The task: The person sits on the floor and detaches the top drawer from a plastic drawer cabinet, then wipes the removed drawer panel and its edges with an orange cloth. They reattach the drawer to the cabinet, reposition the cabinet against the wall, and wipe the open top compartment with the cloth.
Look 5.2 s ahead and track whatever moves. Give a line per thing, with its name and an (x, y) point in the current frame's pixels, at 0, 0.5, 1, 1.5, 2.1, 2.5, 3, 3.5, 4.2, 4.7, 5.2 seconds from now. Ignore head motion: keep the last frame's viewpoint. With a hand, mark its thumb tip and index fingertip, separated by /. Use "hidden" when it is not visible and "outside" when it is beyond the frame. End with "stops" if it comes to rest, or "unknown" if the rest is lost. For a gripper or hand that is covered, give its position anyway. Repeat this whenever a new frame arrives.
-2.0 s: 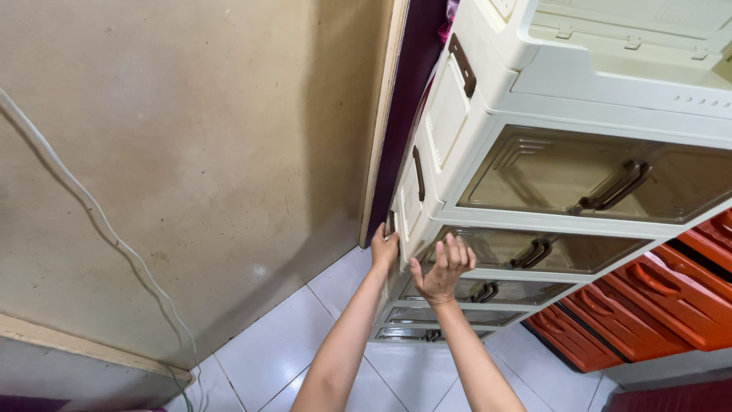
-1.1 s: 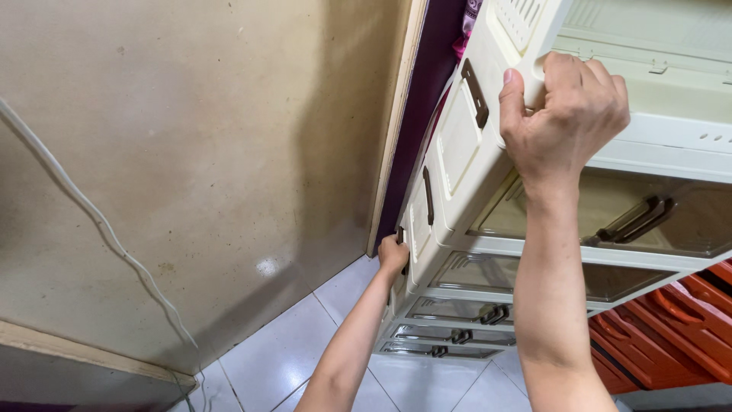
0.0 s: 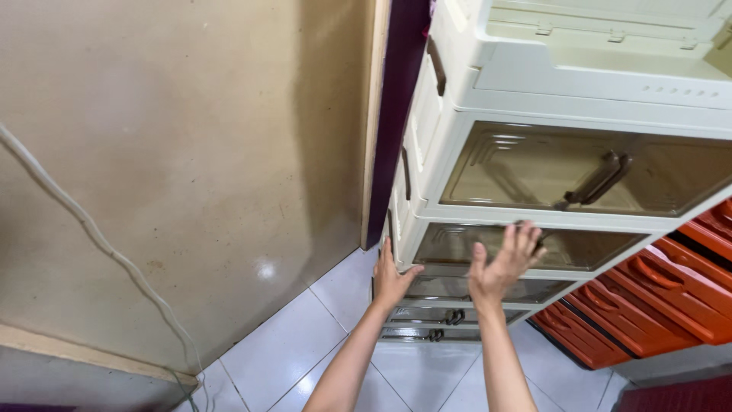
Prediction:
cream plastic drawer cabinet: (538, 212) (498, 213) (490, 217) (502, 221) (503, 218) (510, 221) (521, 223) (519, 222) (494, 229) (493, 150) (493, 150)
orange cloth: hidden hidden hidden hidden hidden hidden hidden hidden outside outside (469, 406)
left hand: (424, 268)/(385, 236) (406, 264)/(373, 238) (383, 255)/(354, 243) (515, 279)/(487, 251) (621, 278)/(642, 252) (628, 290)/(645, 259) (630, 293)/(646, 262) (358, 192)/(332, 185) (356, 249)/(335, 236) (343, 355)/(339, 367) (344, 391)/(342, 399)
right hand: (479, 243)/(515, 223) (608, 266)/(580, 253) (594, 303)/(570, 286) (607, 320)/(581, 297) (557, 290)/(545, 288) (569, 291)/(561, 278) (604, 287)/(580, 271) (611, 295)/(604, 267) (582, 308)/(593, 298) (403, 387)/(410, 398) outside

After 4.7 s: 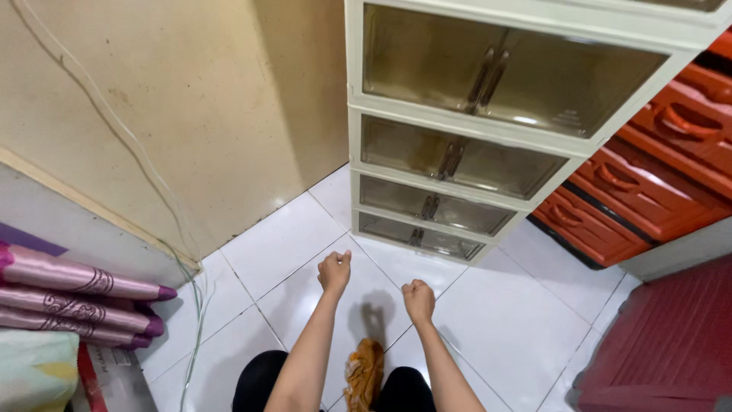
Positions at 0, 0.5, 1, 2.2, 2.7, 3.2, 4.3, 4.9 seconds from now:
orange cloth: (364, 375) (457, 286) (684, 69) outside outside outside outside outside
left hand: (348, 252)/(344, 264) (347, 281)/(345, 291) (325, 11)/(304, 11) outside outside outside outside outside
right hand: (404, 284)/(410, 294) (375, 337)/(387, 313) (661, 111)/(718, 64) outside outside outside outside outside

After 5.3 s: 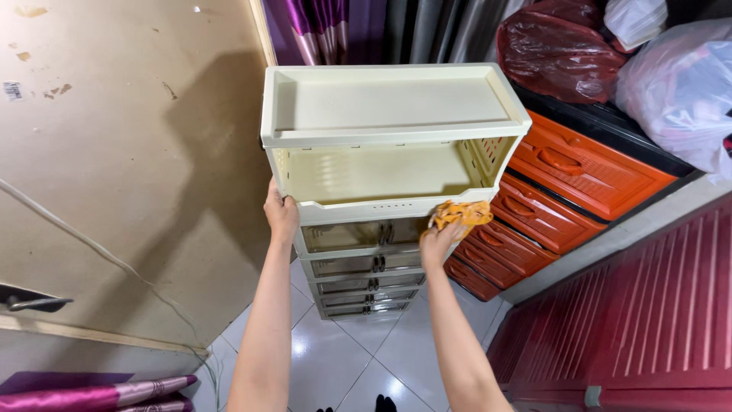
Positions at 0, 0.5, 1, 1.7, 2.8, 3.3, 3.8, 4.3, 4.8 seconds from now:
cream plastic drawer cabinet: (383, 212) (383, 212) (383, 212) (383, 212) (383, 212) (369, 211) (368, 213) (379, 220) (379, 220)
orange cloth: (461, 215) (329, 212) (430, 203) (429, 217) (370, 188) stops
left hand: (287, 195)/(281, 168) (281, 198)/(276, 168) (275, 199)/(268, 167) (269, 197)/(252, 175) (320, 215)/(313, 210) (307, 229)/(311, 196) (305, 235)/(306, 194) (374, 279)/(364, 235) (364, 269)/(352, 226)
right hand: (435, 230)/(461, 211) (317, 225)/(303, 203) (426, 205)/(420, 190) (424, 219)/(421, 200) (395, 206)/(400, 175) (429, 233)/(422, 187) (428, 234)/(420, 188) (415, 274)/(417, 231) (422, 267)/(422, 228)

